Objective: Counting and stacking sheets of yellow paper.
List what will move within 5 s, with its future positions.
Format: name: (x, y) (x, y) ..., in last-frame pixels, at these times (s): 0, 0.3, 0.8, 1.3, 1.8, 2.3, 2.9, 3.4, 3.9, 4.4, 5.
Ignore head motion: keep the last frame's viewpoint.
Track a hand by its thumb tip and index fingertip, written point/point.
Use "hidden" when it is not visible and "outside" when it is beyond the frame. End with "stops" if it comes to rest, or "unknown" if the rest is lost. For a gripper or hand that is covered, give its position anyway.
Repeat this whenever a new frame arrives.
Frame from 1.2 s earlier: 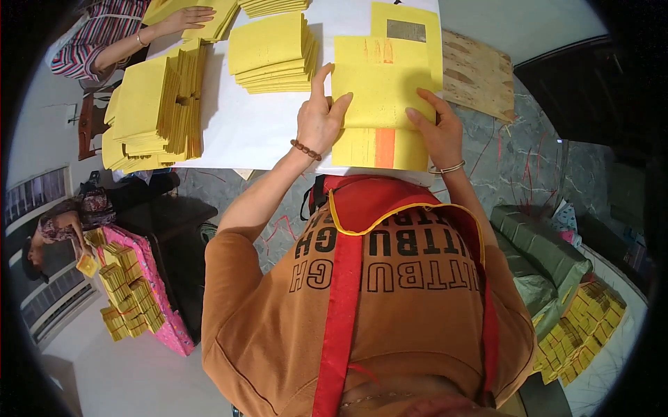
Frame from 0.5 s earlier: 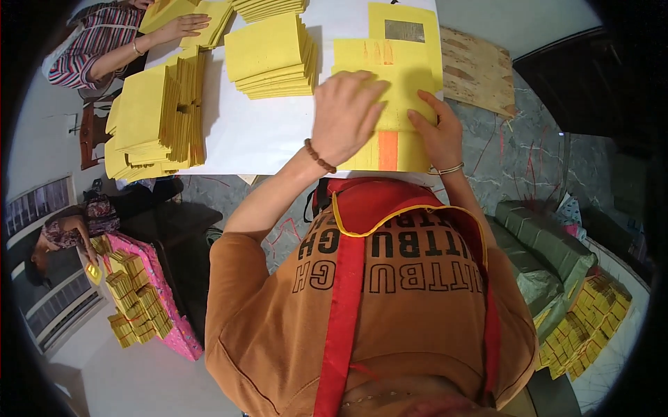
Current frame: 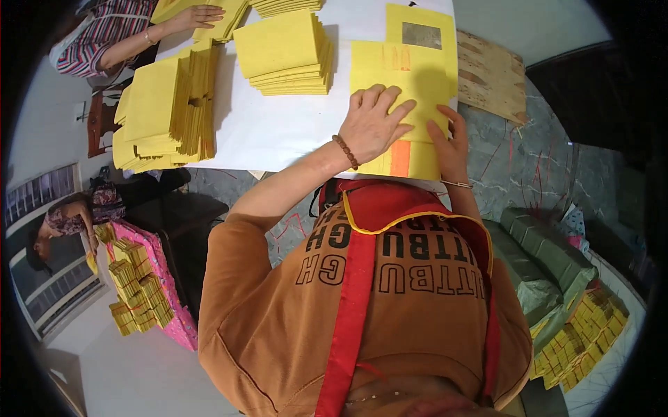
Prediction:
folded yellow paper packet: (401, 107) (404, 106) (393, 100) (288, 52) hidden hidden hidden hidden hidden hidden hidden
stack of folded yellow papers: (283, 54) (283, 54) (283, 54) (283, 54) (293, 63) (297, 62) (276, 110) (297, 125) (297, 113) (271, 102) (290, 113)
left hand: (406, 129)/(412, 104) (411, 140)/(420, 109) (379, 116)/(393, 93) (285, 63)/(293, 48) (285, 62)/(271, 46) (285, 59)/(292, 63) (264, 124)/(263, 87) (281, 150)/(284, 101) (272, 139)/(257, 85) (260, 121)/(234, 84) (290, 149)/(263, 93)
right hand: (429, 125)/(437, 109) (441, 121)/(442, 104) (469, 113)/(454, 96) (322, 80)/(334, 64) (324, 55)/(343, 52) (330, 57)/(349, 52) (297, 135)/(342, 86) (302, 155)/(340, 107) (314, 137)/(330, 113) (308, 122)/(311, 105) (336, 96)/(316, 88)

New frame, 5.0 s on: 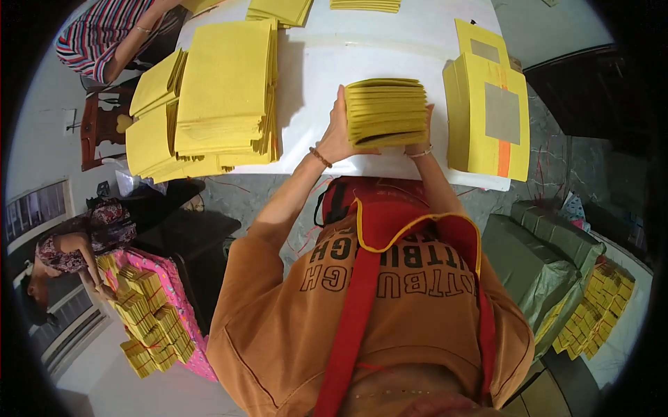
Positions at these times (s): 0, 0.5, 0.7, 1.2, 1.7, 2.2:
stack of folded yellow papers: (386, 113) (390, 99) (403, 99) (408, 122) (405, 118) (406, 123)
left hand: (376, 151)/(349, 87) (384, 126)/(355, 89) (393, 119)/(364, 80) (386, 116)/(377, 85) (386, 116)/(374, 76) (409, 133)/(381, 86)
right hand: (428, 100)/(398, 90) (398, 123)/(401, 93) (411, 112)/(402, 94) (417, 129)/(395, 112) (409, 117)/(384, 104) (406, 108)/(378, 99)

